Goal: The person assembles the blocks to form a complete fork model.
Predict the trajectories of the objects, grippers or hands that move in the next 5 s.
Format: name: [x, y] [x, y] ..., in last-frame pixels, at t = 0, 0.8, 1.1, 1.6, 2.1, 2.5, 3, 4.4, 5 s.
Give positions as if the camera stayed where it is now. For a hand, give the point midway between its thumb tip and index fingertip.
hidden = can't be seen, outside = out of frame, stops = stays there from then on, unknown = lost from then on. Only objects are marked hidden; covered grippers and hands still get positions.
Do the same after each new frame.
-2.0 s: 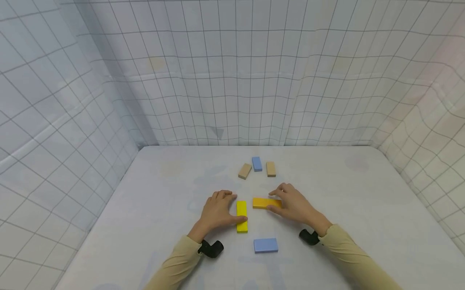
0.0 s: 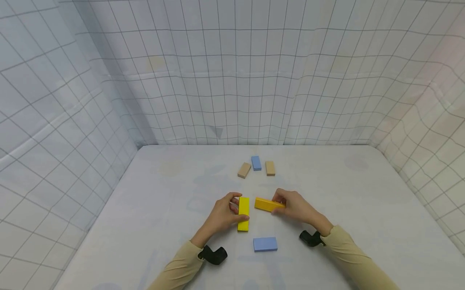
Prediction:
long yellow block: [244, 214] [253, 207] [260, 205] stops
long orange block: [270, 205] [275, 192] [277, 190] [279, 189] [278, 190] [277, 188] [271, 183] [258, 185] [258, 185]
left hand: [238, 206] [246, 199] [252, 198] [250, 195] [249, 195] [252, 207] [254, 210] stops
right hand: [265, 208] [271, 195] [272, 193] [274, 192] [274, 193] [273, 190] [266, 184] [254, 182] [255, 185]

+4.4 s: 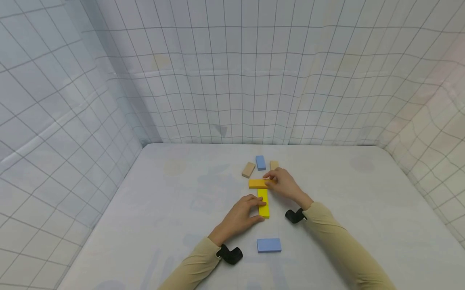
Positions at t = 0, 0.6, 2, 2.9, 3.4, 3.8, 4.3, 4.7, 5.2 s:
light blue block: [269, 245] [269, 245] [269, 245] [269, 245] [269, 245] [270, 245] [281, 234] [288, 227] [285, 230]
right hand: [257, 181] [259, 184] [259, 186] [263, 190] [263, 231] [265, 247] [276, 236] [279, 228] [277, 231]

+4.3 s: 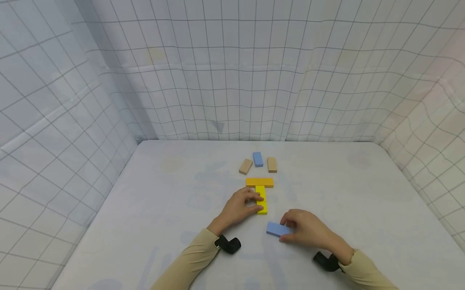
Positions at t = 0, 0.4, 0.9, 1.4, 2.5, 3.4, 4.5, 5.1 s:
light blue block: [278, 230] [285, 223] [282, 226] [282, 226] [269, 230] [263, 225] stops
left hand: [256, 204] [256, 204] [256, 204] [255, 204] [255, 204] [255, 204] [257, 214] [257, 215]
right hand: [273, 233] [276, 224] [274, 228] [277, 226] [264, 232] [258, 229] [266, 221] [266, 220]

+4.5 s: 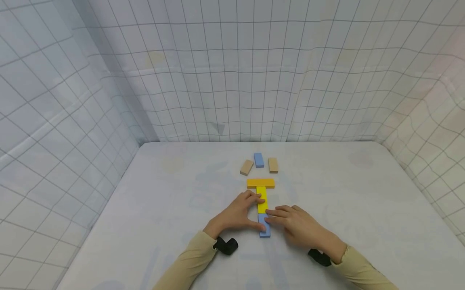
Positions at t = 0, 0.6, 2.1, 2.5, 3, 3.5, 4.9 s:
right hand: [267, 222] [267, 221] [267, 171] [267, 174] [266, 177] stops

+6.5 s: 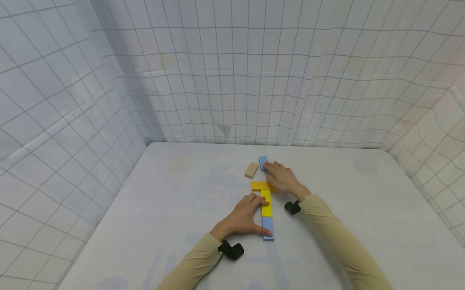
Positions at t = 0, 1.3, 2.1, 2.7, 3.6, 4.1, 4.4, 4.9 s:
small light blue block: [264, 164] [265, 167] [264, 170] [265, 172] stops
right hand: [259, 170] [260, 173] [259, 176] [259, 179] [259, 182] stops

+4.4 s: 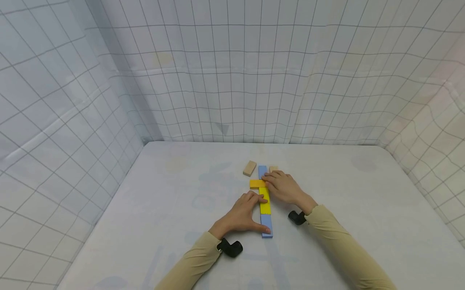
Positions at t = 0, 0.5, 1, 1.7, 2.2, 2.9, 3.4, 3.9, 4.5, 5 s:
left hand: [261, 216] [261, 216] [261, 216] [261, 216] [262, 216] [255, 196] [243, 175] [247, 177] [247, 180] [247, 182]

